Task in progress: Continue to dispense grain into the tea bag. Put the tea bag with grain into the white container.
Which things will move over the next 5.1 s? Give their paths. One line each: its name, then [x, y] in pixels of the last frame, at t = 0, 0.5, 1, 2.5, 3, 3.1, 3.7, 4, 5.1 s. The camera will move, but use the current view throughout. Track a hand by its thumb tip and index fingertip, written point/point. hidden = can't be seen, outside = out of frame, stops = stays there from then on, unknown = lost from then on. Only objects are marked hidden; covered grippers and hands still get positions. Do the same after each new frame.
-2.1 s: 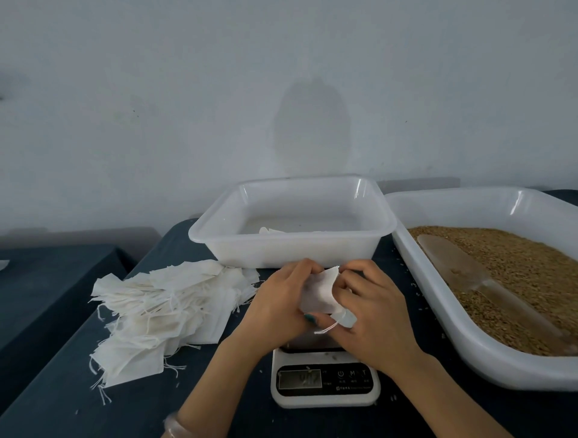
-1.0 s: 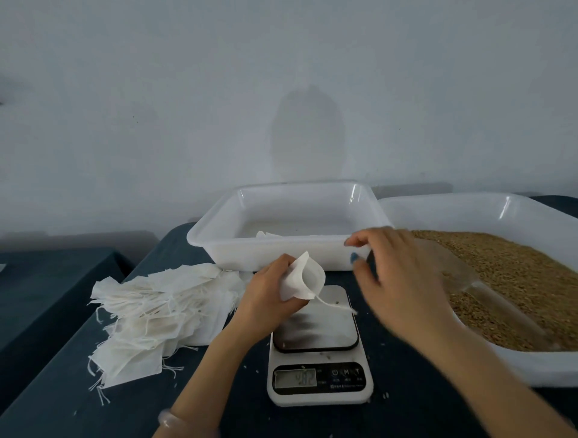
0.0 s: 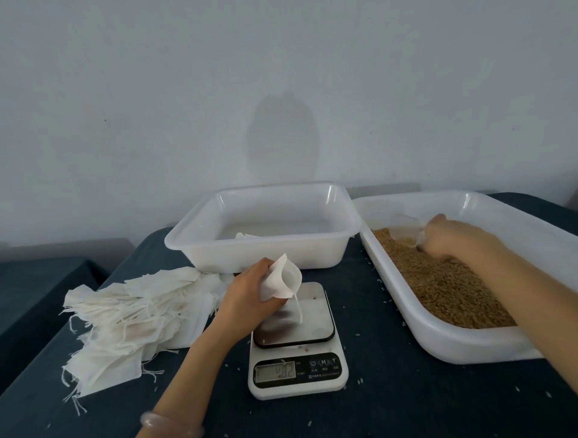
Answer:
white drawstring tea bag: [281, 280] [280, 281] [277, 277] [278, 289] [281, 292] [281, 292] [280, 289] [278, 287] [268, 270]
clear plastic scoop: [415, 237] [402, 251] [413, 239] [333, 252] [328, 250] [327, 250] [330, 245] [331, 244] [419, 234]
left hand: [286, 293]/[275, 282] [285, 293]/[276, 284] [286, 291]/[279, 280] [299, 296]/[287, 276] [304, 299]/[291, 274] [304, 298]/[291, 274] [301, 294]/[291, 271] [299, 290]/[291, 270] [267, 256]/[268, 264]
right hand: [432, 247]/[442, 227] [400, 259]/[410, 265] [410, 244]/[416, 252] [353, 233]/[338, 230] [343, 234]/[331, 227] [343, 232]/[331, 226] [347, 229]/[337, 222] [352, 228]/[339, 220] [436, 231]/[438, 240]

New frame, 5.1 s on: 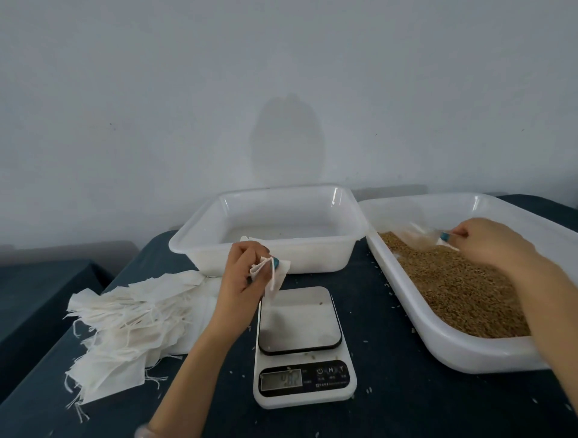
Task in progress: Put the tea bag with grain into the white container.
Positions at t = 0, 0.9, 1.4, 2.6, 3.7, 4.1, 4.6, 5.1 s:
white drawstring tea bag: [274, 275] [292, 302] [291, 304] [302, 228] [316, 237] stops
white drawstring tea bag: hidden hidden hidden hidden hidden hidden [200, 287] [233, 261]
clear plastic scoop: [428, 238] [443, 280] stops
left hand: [272, 260]/[273, 269] [263, 261]/[281, 274] [247, 259]/[260, 271] [291, 209]/[306, 198] [205, 233]/[204, 244] [195, 284]/[190, 282] [204, 273]/[191, 281] [217, 247]/[226, 249]
right hand: [446, 235]/[448, 244] [318, 270]/[313, 271] [333, 281]/[338, 293] [331, 282]/[339, 294] [331, 283]/[338, 295] [330, 284]/[337, 295] [330, 284]/[336, 295] [333, 279]/[338, 291]

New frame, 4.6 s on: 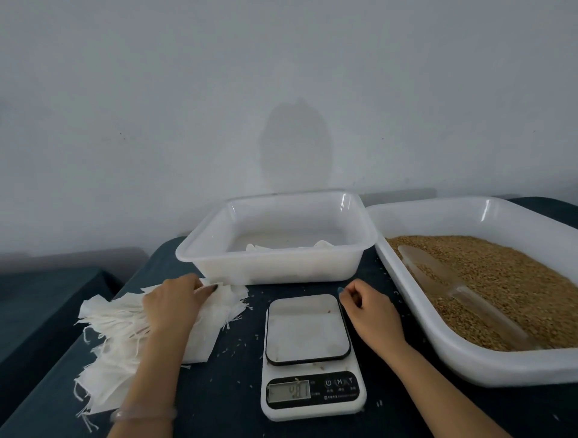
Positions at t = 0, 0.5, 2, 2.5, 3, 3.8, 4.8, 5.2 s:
white drawstring tea bag: [208, 294] [240, 268] [298, 306] [302, 303] [305, 311] [298, 306] [290, 302] [288, 302]
clear plastic scoop: [456, 288] [456, 288] [456, 288] [456, 288] [456, 288] [456, 288] [449, 287] [444, 285]
left hand: [211, 281]/[199, 288] [224, 255]/[233, 257] [320, 317]/[296, 288] [310, 319]/[309, 285] [301, 328]/[309, 292] [302, 317]/[299, 302] [287, 314]/[285, 307] [287, 312]/[282, 307]
right hand: [338, 291]/[344, 303] [341, 287]/[346, 299] [304, 308]/[311, 304] [301, 312]/[309, 300] [291, 332]/[297, 307] [295, 318]/[305, 303] [453, 291]/[469, 285] [432, 285]/[458, 280]

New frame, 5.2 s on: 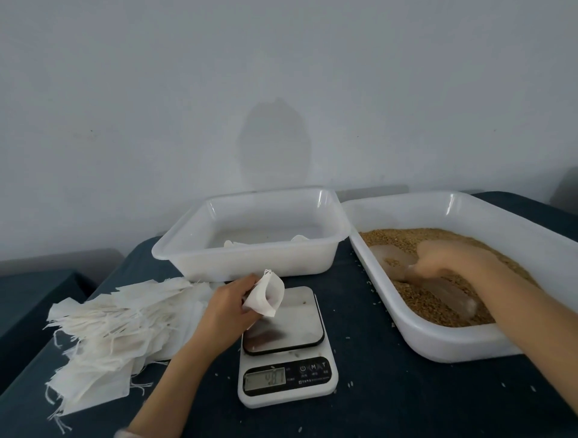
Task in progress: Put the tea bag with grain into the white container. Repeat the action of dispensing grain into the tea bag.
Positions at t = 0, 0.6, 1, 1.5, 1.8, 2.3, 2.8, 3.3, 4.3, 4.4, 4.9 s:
white drawstring tea bag: [265, 294] [262, 297] [256, 285] [260, 286] [259, 285] [269, 293] [268, 298] [264, 294] [259, 290] [261, 281] [278, 304]
clear plastic scoop: [411, 273] [394, 264] [411, 245] [357, 226] [326, 253] [323, 258] [310, 254] [305, 246] [409, 229] [411, 249] [415, 262]
left hand: [264, 304]/[259, 300] [262, 308]/[259, 302] [268, 293]/[262, 291] [269, 296]/[266, 288] [267, 296]/[265, 288] [278, 307]/[264, 291] [289, 307]/[274, 282] [285, 298]/[275, 277] [262, 268]/[266, 273] [261, 265]/[262, 277] [266, 278]/[272, 275]
right hand: [400, 273]/[423, 268] [401, 270]/[407, 264] [410, 255]/[417, 262] [372, 232]/[365, 229] [352, 251]/[337, 240] [342, 247]/[325, 236] [328, 243]/[314, 231] [327, 226]/[317, 217] [416, 230]/[431, 244] [419, 250]/[437, 261] [327, 242]/[332, 239]

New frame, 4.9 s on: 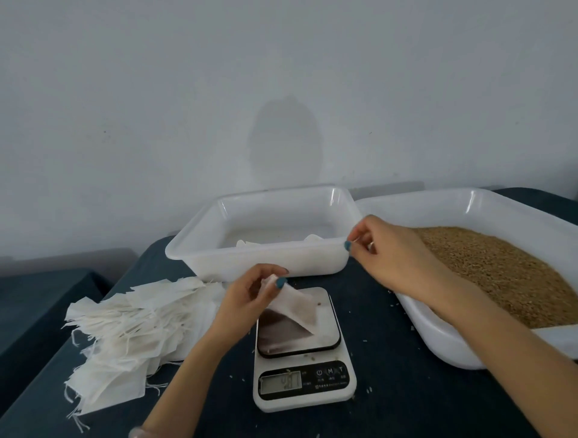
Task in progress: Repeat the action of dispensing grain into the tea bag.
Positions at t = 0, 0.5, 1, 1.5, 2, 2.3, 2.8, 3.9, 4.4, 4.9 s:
white drawstring tea bag: [293, 305] [284, 312] [284, 312] [288, 313] [291, 232] [290, 218] [280, 236] stops
white drawstring tea bag: hidden hidden hidden hidden hidden hidden hidden hidden [195, 294] [260, 284]
clear plastic scoop: [434, 259] [440, 276] stops
left hand: [280, 280]/[286, 276] [242, 267]/[251, 272] [250, 275]/[251, 286] [271, 290]/[266, 289] [263, 223]/[281, 213] [274, 214]/[281, 208] [259, 217]/[267, 234] [198, 281]/[198, 294] [194, 270]/[185, 271] [244, 248]/[250, 257]
right hand: [343, 242]/[348, 239] [334, 278]/[338, 291] [337, 278]/[341, 297] [336, 279]/[340, 297] [336, 279]/[343, 298] [335, 279]/[343, 298] [334, 280]/[341, 299] [334, 281]/[339, 299] [334, 280]/[340, 297] [324, 274]/[325, 290]

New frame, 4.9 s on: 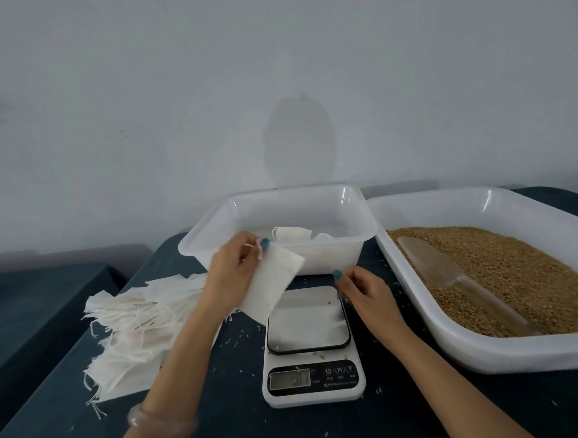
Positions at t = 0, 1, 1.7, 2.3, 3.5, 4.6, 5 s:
white drawstring tea bag: [270, 281] [312, 295] [309, 286] [304, 302] [288, 285] stops
clear plastic scoop: [455, 276] [455, 276] [455, 276] [455, 276] [455, 276] [456, 249] [449, 260]
left hand: [255, 246]/[261, 254] [311, 288]/[302, 279] [288, 261]/[307, 280] [319, 318]/[317, 297] [306, 294]/[288, 284] stops
right hand: [334, 273]/[336, 289] [328, 281]/[329, 278] [319, 291]/[330, 283] [306, 302]/[315, 302] [393, 236]/[400, 225] [472, 252]/[479, 251] [456, 257]/[479, 265]

